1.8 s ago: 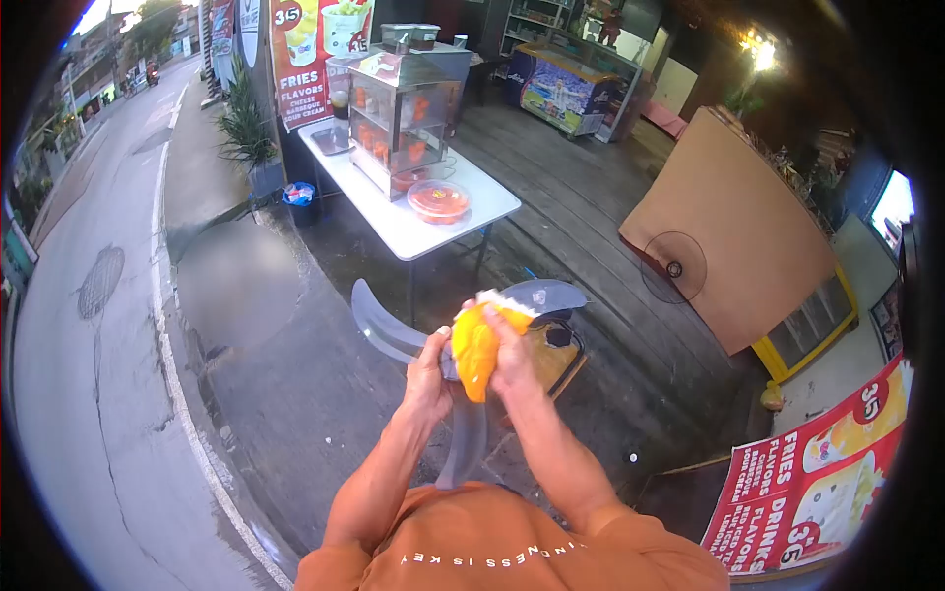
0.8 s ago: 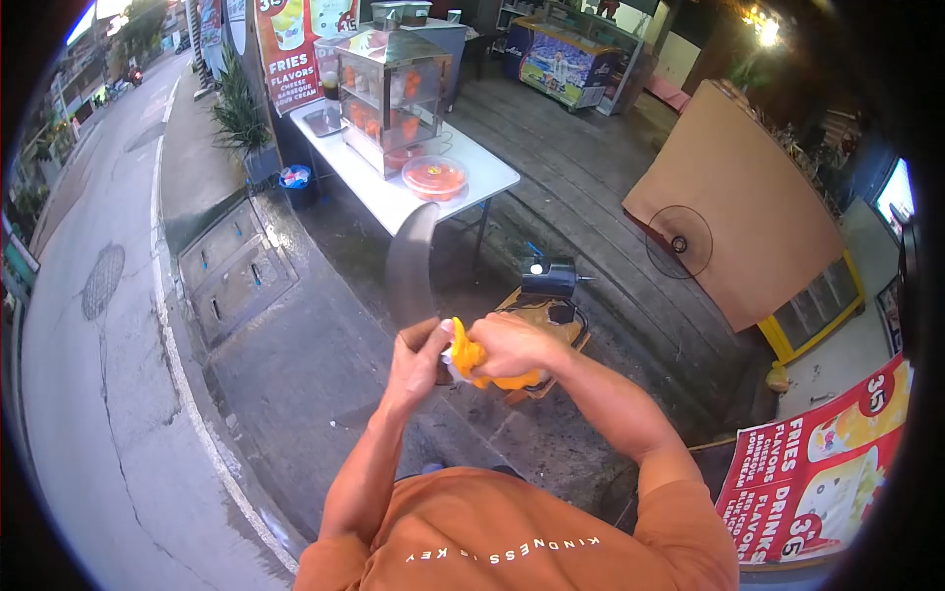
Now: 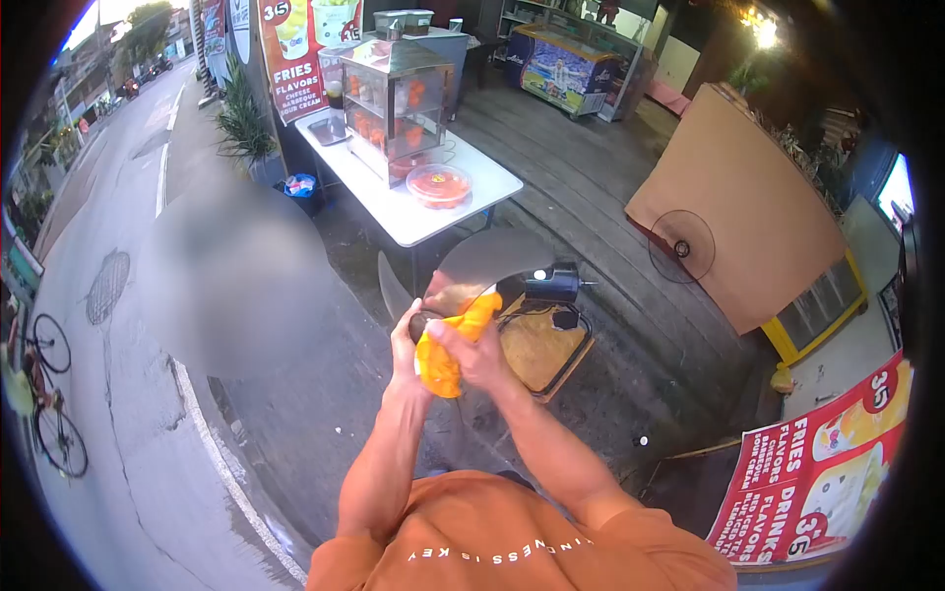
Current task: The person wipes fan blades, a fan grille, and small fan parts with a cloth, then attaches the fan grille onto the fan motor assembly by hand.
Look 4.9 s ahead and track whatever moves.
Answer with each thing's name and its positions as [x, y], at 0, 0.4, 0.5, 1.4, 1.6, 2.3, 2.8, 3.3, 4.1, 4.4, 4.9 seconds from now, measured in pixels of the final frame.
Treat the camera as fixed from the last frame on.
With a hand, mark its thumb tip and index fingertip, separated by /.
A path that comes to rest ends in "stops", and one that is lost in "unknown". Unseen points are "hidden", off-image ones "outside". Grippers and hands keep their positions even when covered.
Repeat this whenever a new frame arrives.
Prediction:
translucent three-blade fan propeller: [427, 327] [398, 329] [406, 330] [449, 362] [466, 371] [468, 359] [438, 363] [418, 329] [423, 339] [422, 344] [445, 367]
yellow, white and red cloth: [449, 347] [483, 369] [464, 363] [469, 366] [477, 354] [487, 351] [467, 390] [444, 376] [449, 332] [456, 337] [488, 289]
left hand: [412, 297]/[444, 298] [366, 304]/[388, 316] [366, 306]/[390, 320] [475, 390]/[482, 360] [495, 410]/[504, 375] [491, 379]/[497, 331] [404, 326]/[449, 319] [410, 323]/[415, 309] [409, 324]/[423, 321] [414, 326]/[420, 322] [440, 356]/[446, 341]
right hand: [437, 325]/[441, 289] [440, 378]/[463, 335] [429, 365]/[476, 308] [443, 379]/[446, 341] [451, 340]/[450, 327] [479, 334]/[475, 319] [454, 405]/[440, 387] [435, 368]/[450, 346] [443, 319]/[473, 280] [476, 311]/[481, 302] [492, 265]/[490, 258]

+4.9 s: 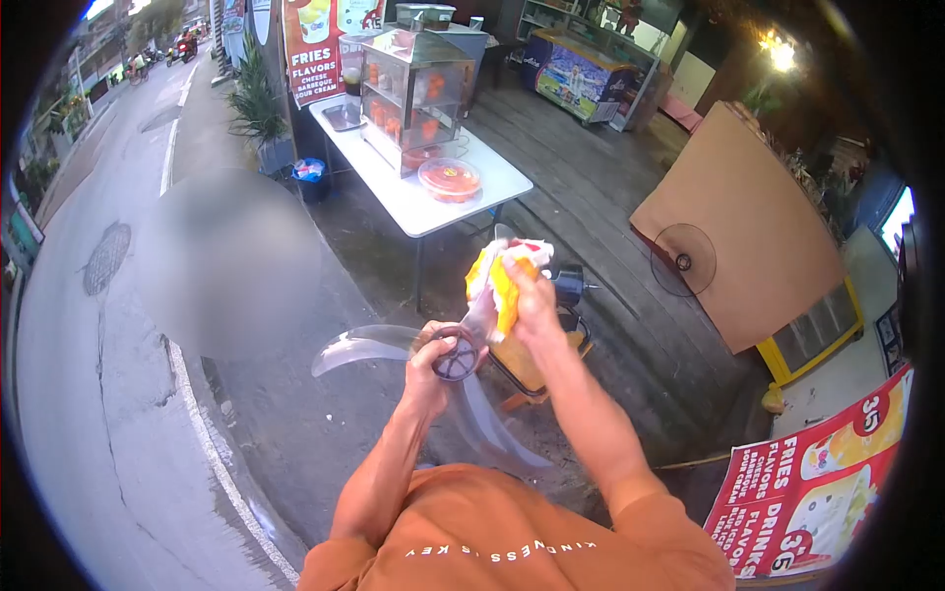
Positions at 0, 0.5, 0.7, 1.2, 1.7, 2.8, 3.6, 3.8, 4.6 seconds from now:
translucent three-blade fan propeller: [455, 355] [447, 354] [450, 360] [449, 349] [457, 359] [469, 352] [511, 349] [513, 347] [515, 328]
yellow, white and red cloth: [501, 281] [490, 300] [555, 260] [483, 348] [437, 329] [464, 337] [485, 347] [490, 338] [434, 303]
left hand: [450, 343]/[457, 329] [440, 340]/[453, 326] [445, 343]/[460, 334] [439, 331]/[452, 328] [452, 345]/[455, 325] [441, 328]/[470, 319] [462, 336]/[497, 326] [481, 340]/[499, 330] [425, 293]/[437, 279]
right hand: [507, 257]/[505, 250] [493, 284]/[491, 271] [559, 239]/[554, 236] [514, 327]/[501, 316] [469, 413]/[433, 404] [485, 386]/[493, 330] [506, 394]/[532, 345] [507, 384]/[522, 344] [537, 378]/[516, 345]

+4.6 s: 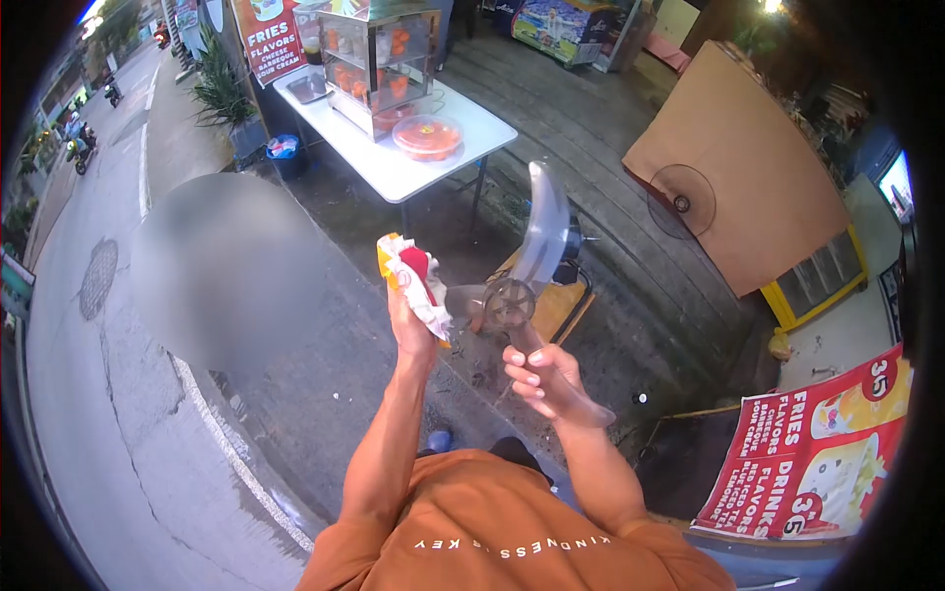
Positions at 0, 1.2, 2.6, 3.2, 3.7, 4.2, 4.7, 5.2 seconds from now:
translucent three-blade fan propeller: [508, 304] [516, 332] [513, 347] [552, 350] [560, 321] [544, 315] stops
yellow, white and red cloth: [415, 284] [418, 337] [431, 351] [442, 415] [380, 457] [433, 472] [527, 338] [653, 364]
left hand: [403, 275]/[416, 256] [427, 317]/[436, 318] [446, 340]/[438, 337] [444, 395]/[448, 404] [383, 436]/[380, 450] [432, 452]/[428, 466] [518, 316]/[532, 329] [652, 360]/[645, 345]
right hand: [536, 359]/[511, 322] [571, 391]/[522, 341] [570, 406]/[516, 356] [556, 391]/[560, 345] [565, 351]/[570, 313] [551, 338]/[558, 306] [577, 346]/[589, 331] [659, 355]/[641, 352]

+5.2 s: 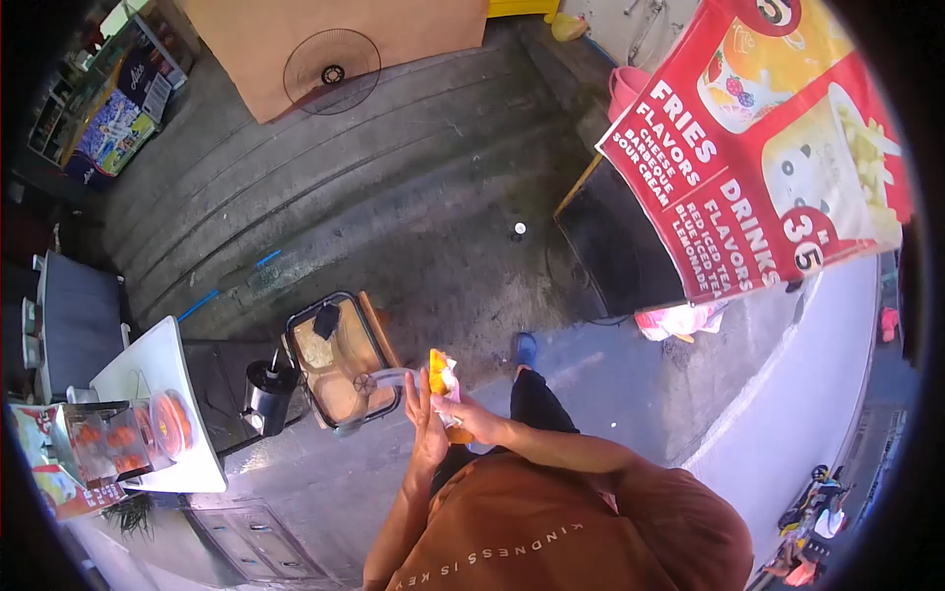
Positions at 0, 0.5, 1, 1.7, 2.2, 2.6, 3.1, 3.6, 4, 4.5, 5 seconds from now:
yellow, white and red cloth: [444, 390] [547, 277] [506, 187] [380, 38] [351, 33] [351, 45] [346, 38] [296, 57] [267, 143] [396, 201] [440, 256]
round black wire fan grille: [332, 72] [332, 72] [332, 72] [332, 72] [331, 75] [335, 82] [333, 97] [314, 187] [309, 199] [461, 309] [615, 341]
left hand: [436, 401]/[419, 376] [446, 388]/[452, 395] [437, 347]/[445, 352] [352, 209]/[360, 210] [395, 120]/[406, 131] [407, 104]/[419, 113] [320, 74]/[343, 98] [367, 118]/[351, 148] [410, 110]/[381, 145] [575, 133]/[571, 170] [672, 186]/[688, 221]
right hand: [434, 399]/[426, 382] [551, 272]/[540, 274] [504, 173]/[506, 174] [370, 31]/[370, 26] [339, 31]/[339, 25] [342, 46]/[342, 42] [334, 57]/[332, 58] [281, 53]/[282, 59] [307, 125]/[277, 146] [423, 175]/[413, 191] [427, 281]/[426, 286]

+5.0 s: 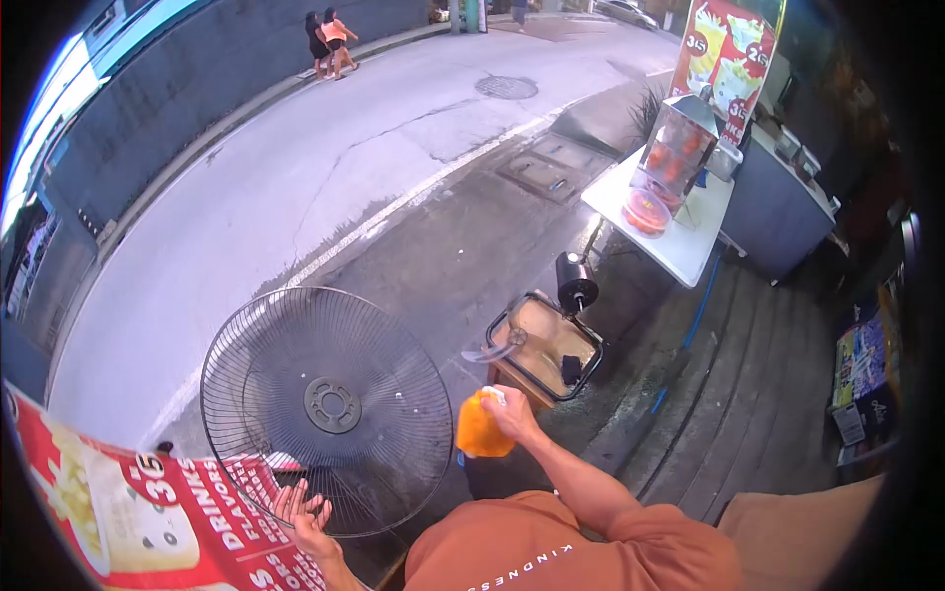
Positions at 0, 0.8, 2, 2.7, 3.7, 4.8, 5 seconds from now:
yellow, white and red cloth: [483, 423] [522, 396] [355, 464] [388, 508] [494, 508] [605, 544] [612, 528]
round black wire fan grille: [329, 408] [398, 308] [384, 313] [370, 324] [449, 399] [586, 484] [604, 492]
left hand: [302, 513]/[283, 487] [357, 246]/[379, 236] [362, 276]/[377, 285] [359, 274]/[373, 283] [371, 314]/[397, 310] [446, 375]/[452, 371] [424, 380]/[426, 380]
right hand: [483, 397]/[484, 398] [531, 383]/[537, 395] [369, 471]/[368, 474] [404, 515]/[403, 518] [510, 497]/[541, 491] [634, 516]/[641, 522] [630, 523]/[636, 525]

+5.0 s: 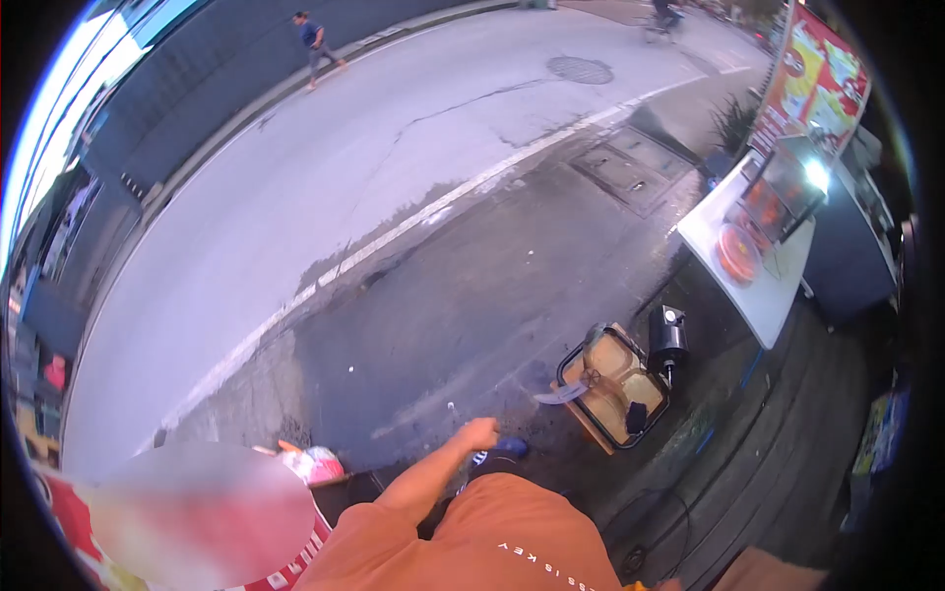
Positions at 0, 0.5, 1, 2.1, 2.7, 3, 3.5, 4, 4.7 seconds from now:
yellow, white and red cloth: [636, 587] [679, 569] [715, 551] [715, 569] [698, 585] outside outside outside outside
round black wire fan grille: [638, 544] [653, 516] [661, 517] [671, 519] [671, 531] [662, 547] [646, 558] [625, 588] [578, 584]
small black and white fan knob: [470, 541] [470, 541] [470, 541] [469, 532] [485, 513] [518, 492] [565, 459] [644, 387] [652, 382]
left hand: [493, 436]/[494, 433] [491, 562]/[492, 559] [494, 575]/[494, 577] [471, 528]/[467, 536] [476, 508]/[484, 514] [514, 484]/[518, 494] [570, 454]/[558, 461] [644, 394]/[640, 377] [625, 394]/[618, 387]
right hand: [654, 586]/[658, 587] [690, 545]/[693, 544] [705, 535]/[716, 528] [709, 533]/[711, 538] [697, 560]/[700, 565] [694, 578]/[699, 578] outside outside outside

